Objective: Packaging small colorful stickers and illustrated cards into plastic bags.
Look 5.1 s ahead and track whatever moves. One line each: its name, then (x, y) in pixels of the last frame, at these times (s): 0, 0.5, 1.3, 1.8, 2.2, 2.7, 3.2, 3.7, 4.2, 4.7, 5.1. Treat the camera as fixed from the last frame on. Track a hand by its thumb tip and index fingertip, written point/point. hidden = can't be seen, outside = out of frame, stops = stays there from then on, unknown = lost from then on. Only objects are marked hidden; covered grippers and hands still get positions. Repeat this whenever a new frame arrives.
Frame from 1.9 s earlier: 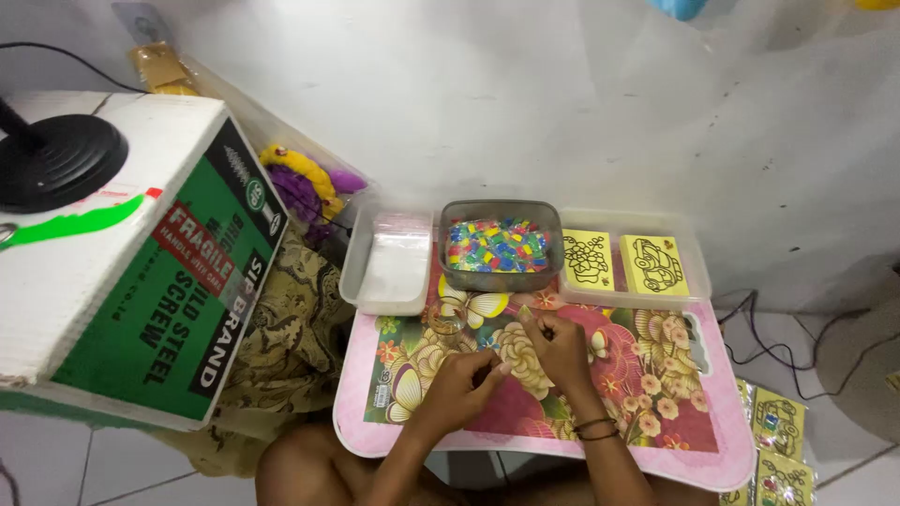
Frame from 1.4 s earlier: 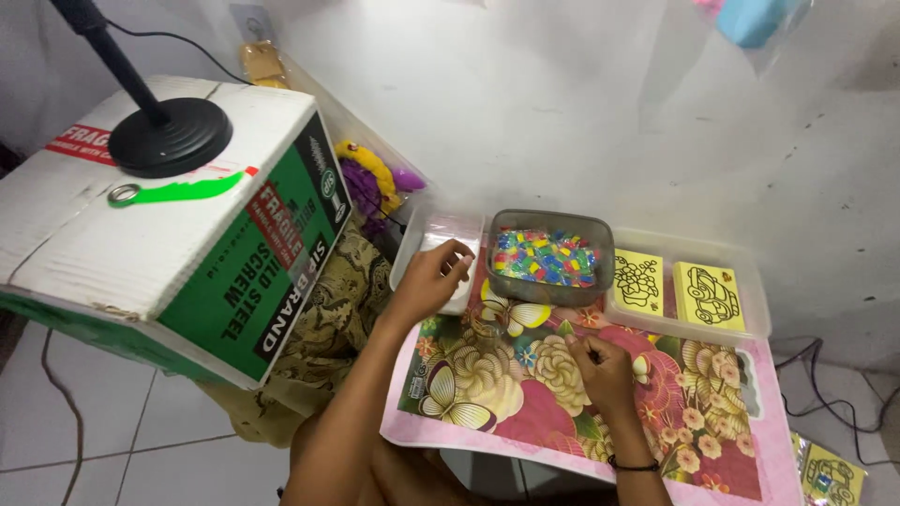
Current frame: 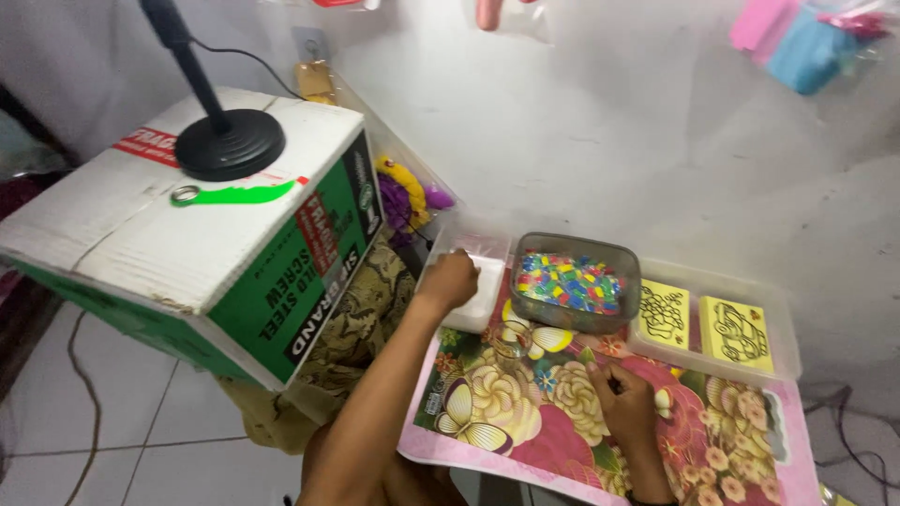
clear plastic bag: (481, 273) (580, 265) (617, 412) (631, 393) (634, 387) (653, 389) (626, 386) (637, 386) (626, 380) (635, 371) (630, 371)
left hand: (475, 270)/(463, 267) (512, 276)/(548, 262) (578, 402)/(607, 393) (589, 412)/(586, 383) (558, 401)/(553, 393) (536, 387)/(532, 372) (565, 390)/(571, 372) (585, 374)/(589, 379) (579, 369)/(567, 383) (582, 369)/(574, 375) (580, 364)/(572, 370)
right hand: (593, 367)/(604, 389) (602, 371)/(611, 394) (613, 398)/(605, 389) (663, 378)/(660, 372) (660, 380)/(657, 379) (660, 378)/(655, 374) (654, 379)/(647, 375) (668, 377)/(655, 371) (667, 376)/(662, 375) (677, 376)/(666, 375) (665, 373)/(653, 372)

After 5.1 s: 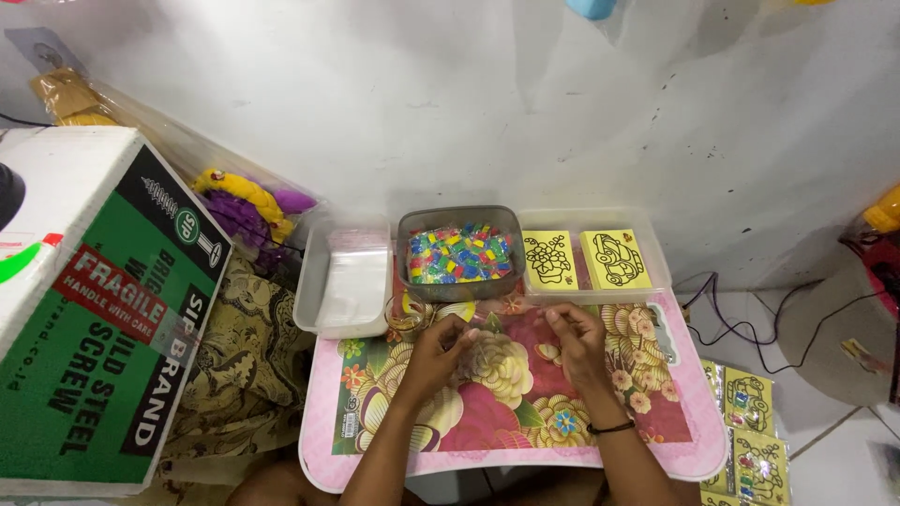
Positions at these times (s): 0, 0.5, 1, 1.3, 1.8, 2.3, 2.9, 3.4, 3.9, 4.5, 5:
clear plastic bag: (506, 335) (508, 333) (510, 334) (513, 334) (515, 330) (527, 329) (525, 328) (527, 328) (521, 327) stops
yellow card with flower drawing: (550, 260) (550, 260) (550, 260) (550, 260) (550, 260) (550, 260) (550, 260) (551, 257) (569, 236) (612, 307) (585, 317)
right hand: (552, 314)/(542, 316) (552, 311)/(546, 314) (561, 305)/(544, 317) (572, 305)/(547, 323) (575, 309)/(545, 304) (614, 294)/(606, 291) (555, 280)/(589, 276) (559, 277)/(585, 273) (580, 250)/(591, 256) (619, 315)/(655, 281) (602, 318)/(624, 293)

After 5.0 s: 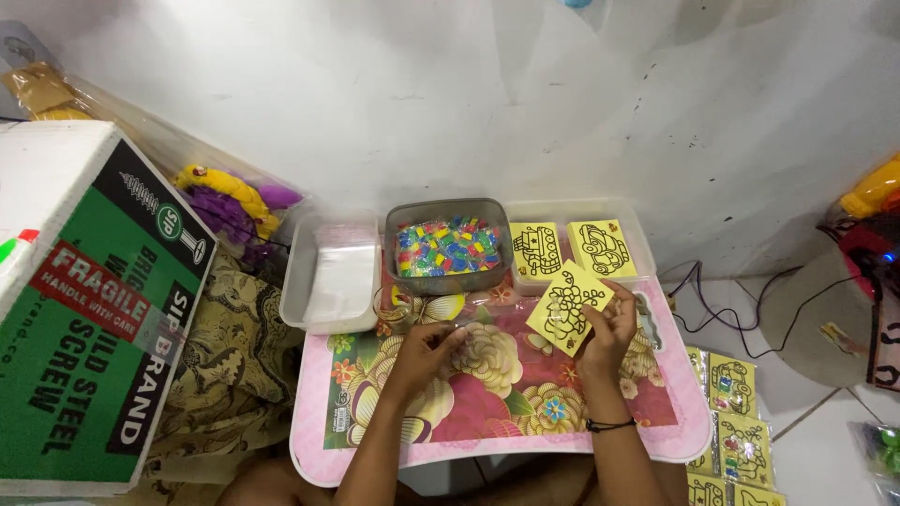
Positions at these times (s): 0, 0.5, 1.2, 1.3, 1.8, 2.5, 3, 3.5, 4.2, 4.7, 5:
yellow card with flower drawing: (570, 308) (567, 302) (534, 308) (535, 308) (525, 313) (501, 320) (483, 322) (481, 323) (485, 324) (478, 321) (476, 321)
left hand: (463, 335)/(467, 344) (467, 336)/(471, 337) (464, 334)/(466, 338) (465, 335)/(468, 337) (462, 331)/(467, 334) (464, 335)/(466, 330) (465, 337)/(463, 321) stops
right hand: (586, 309)/(607, 283) (585, 307)/(609, 291) (556, 319)/(570, 279) (558, 310)/(570, 278) (548, 310)/(562, 290) (545, 313)/(539, 310) (530, 326)/(528, 309) (524, 330)/(522, 316) (525, 329)/(527, 321) (524, 331)/(519, 316) (525, 331)/(518, 316)

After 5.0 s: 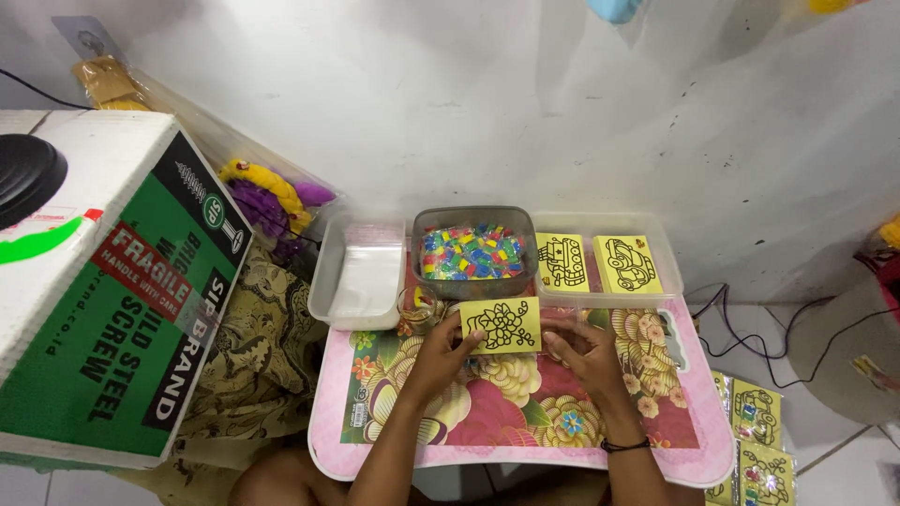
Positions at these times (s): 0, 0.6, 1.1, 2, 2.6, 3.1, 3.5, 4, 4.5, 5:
small packet of colorful stickers: hidden hidden hidden hidden (486, 242) (559, 261) (583, 298) (568, 279) (470, 237) hidden
right hand: (548, 338)/(542, 323) (547, 337)/(540, 319) (562, 331)/(553, 322) (467, 258)/(470, 250) (490, 249)/(486, 241) (570, 269)/(566, 257) (595, 301)/(589, 289) (581, 287)/(577, 275) (480, 238)/(472, 234) (453, 252)/(428, 236)

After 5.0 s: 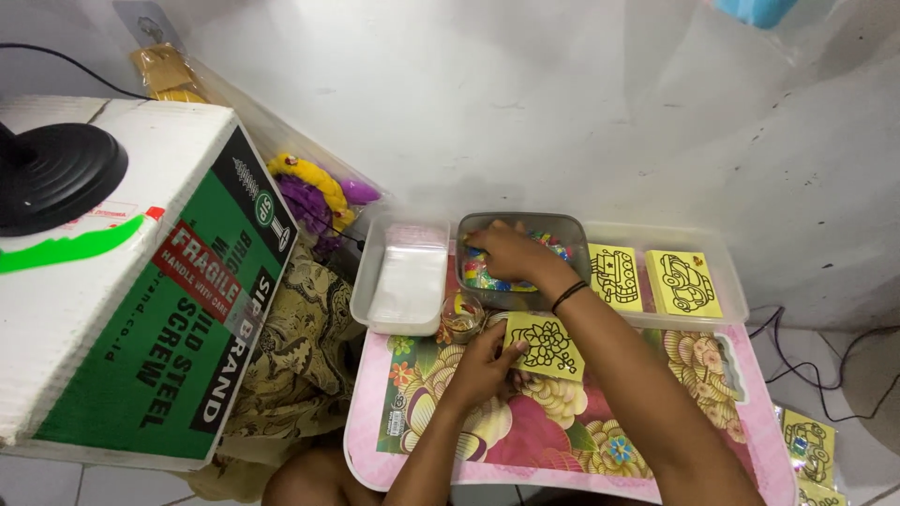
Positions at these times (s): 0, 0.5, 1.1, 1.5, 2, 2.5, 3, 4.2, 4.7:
right hand: (493, 263)/(467, 244) (498, 267)/(489, 255) (476, 259)/(469, 248) (488, 251)/(480, 250) (482, 239)/(463, 224) (474, 244)/(472, 237) (483, 251)/(473, 254) (550, 286)/(534, 283) (533, 286)/(525, 260)

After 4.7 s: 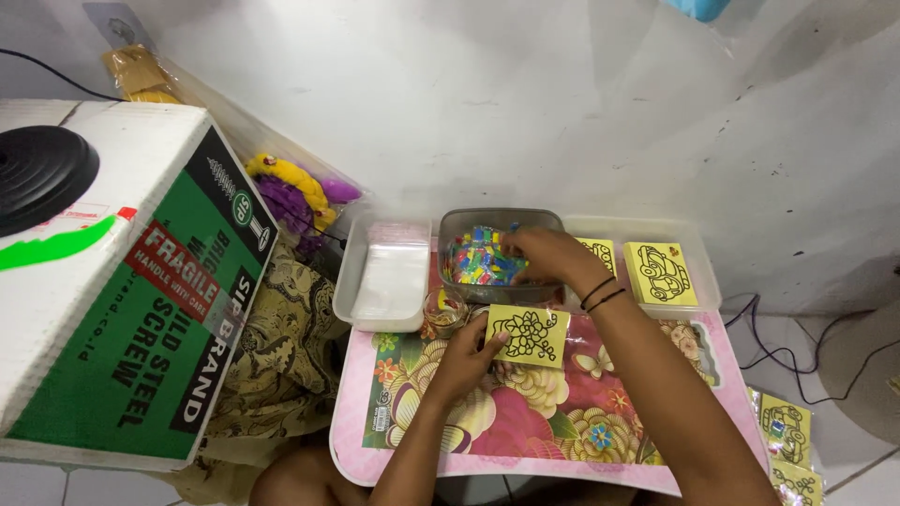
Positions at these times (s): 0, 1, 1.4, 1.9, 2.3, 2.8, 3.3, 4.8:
small packet of colorful stickers: (503, 249) (566, 263) (605, 302) (601, 340) (565, 345) (542, 354) (531, 346) (526, 344)
left hand: (507, 333)/(513, 325) (504, 336)/(511, 330) (503, 337)/(509, 329) (502, 334)/(505, 321) (503, 339)/(506, 322) (507, 345)/(506, 322) (513, 348)/(515, 342) (509, 346)/(514, 353)
right hand: (517, 280)/(509, 255) (580, 261)/(577, 257) (621, 311)/(622, 289) (623, 347)/(621, 329) (587, 350)/(595, 336) (563, 358)/(576, 327) (551, 355)/(549, 344) (553, 336)/(560, 336)

